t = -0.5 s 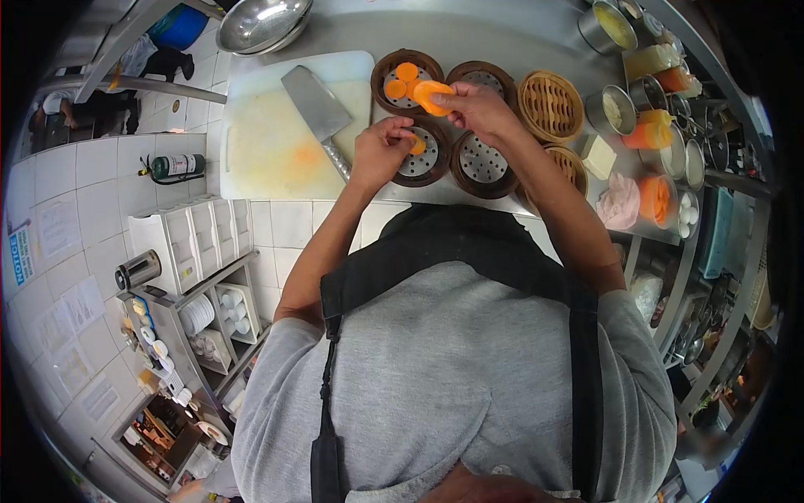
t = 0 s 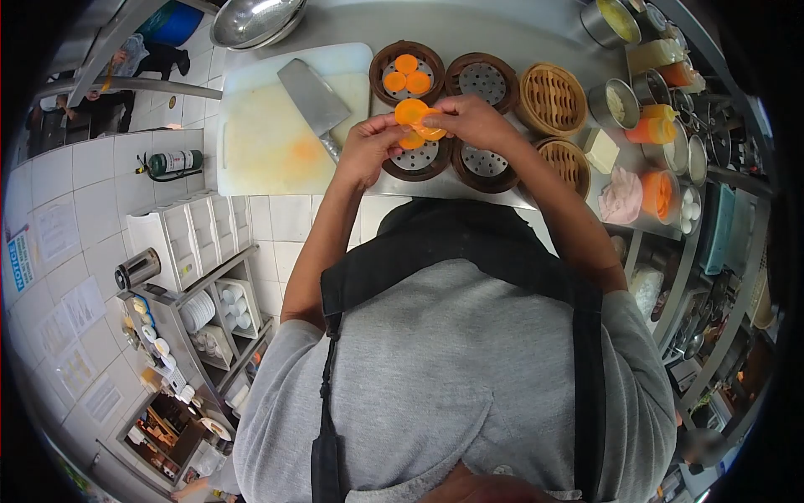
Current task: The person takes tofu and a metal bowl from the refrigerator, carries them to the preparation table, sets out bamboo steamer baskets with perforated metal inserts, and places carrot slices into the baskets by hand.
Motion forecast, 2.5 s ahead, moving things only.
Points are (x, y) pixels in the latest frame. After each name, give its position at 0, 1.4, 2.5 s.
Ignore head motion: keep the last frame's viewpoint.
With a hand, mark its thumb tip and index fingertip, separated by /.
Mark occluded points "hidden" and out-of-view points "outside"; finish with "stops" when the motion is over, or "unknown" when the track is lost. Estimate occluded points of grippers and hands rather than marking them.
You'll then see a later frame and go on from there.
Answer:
round carrot slice: (410, 112) (404, 127) (401, 138)
left hand: (403, 128)/(407, 119) (405, 148)/(401, 135) (404, 162)/(397, 140)
right hand: (425, 122)/(437, 127) (427, 129)/(430, 121) (432, 145)/(434, 132)

